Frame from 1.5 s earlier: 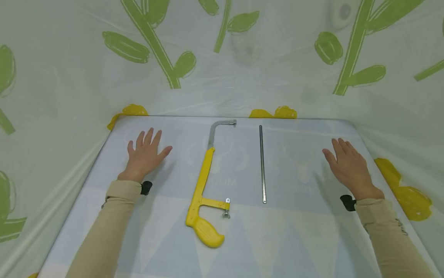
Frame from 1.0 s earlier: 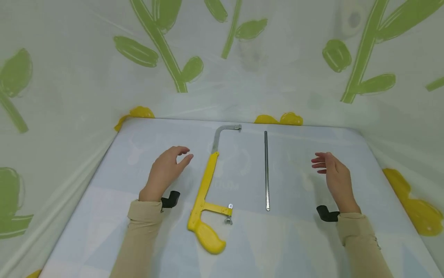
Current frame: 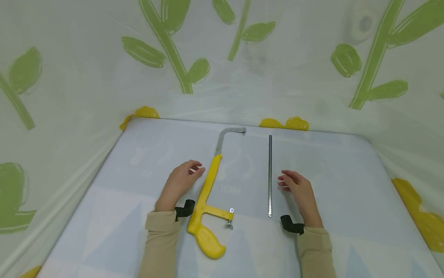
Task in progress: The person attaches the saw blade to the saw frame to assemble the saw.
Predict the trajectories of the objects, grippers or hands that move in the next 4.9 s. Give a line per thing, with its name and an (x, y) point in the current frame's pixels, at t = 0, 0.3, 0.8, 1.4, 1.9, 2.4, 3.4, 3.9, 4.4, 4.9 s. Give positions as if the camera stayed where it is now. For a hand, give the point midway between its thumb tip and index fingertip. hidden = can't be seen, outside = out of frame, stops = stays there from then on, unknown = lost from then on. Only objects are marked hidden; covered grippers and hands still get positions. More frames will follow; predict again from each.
thin metal saw blade: (270, 175) (270, 175) (270, 176) (268, 175) (264, 176) (262, 176) (264, 174) (257, 171) (246, 171) (244, 170)
left hand: (201, 169) (200, 179) (205, 183) (207, 186) (207, 187) (207, 187) (208, 186) (226, 203) (227, 208) (226, 209)
right hand: (281, 174) (274, 179) (268, 187) (273, 186) (273, 189) (273, 190) (268, 188) (256, 182) (245, 179) (243, 178)

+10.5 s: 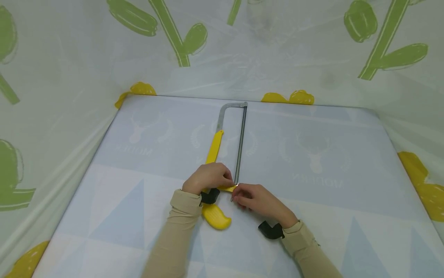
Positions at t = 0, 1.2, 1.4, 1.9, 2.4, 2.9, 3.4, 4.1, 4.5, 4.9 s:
yellow hacksaw frame: (212, 158) (212, 158) (212, 157) (215, 148) (214, 156) stops
left hand: (231, 187) (230, 183) (230, 179) (225, 165) (215, 155) (212, 156) stops

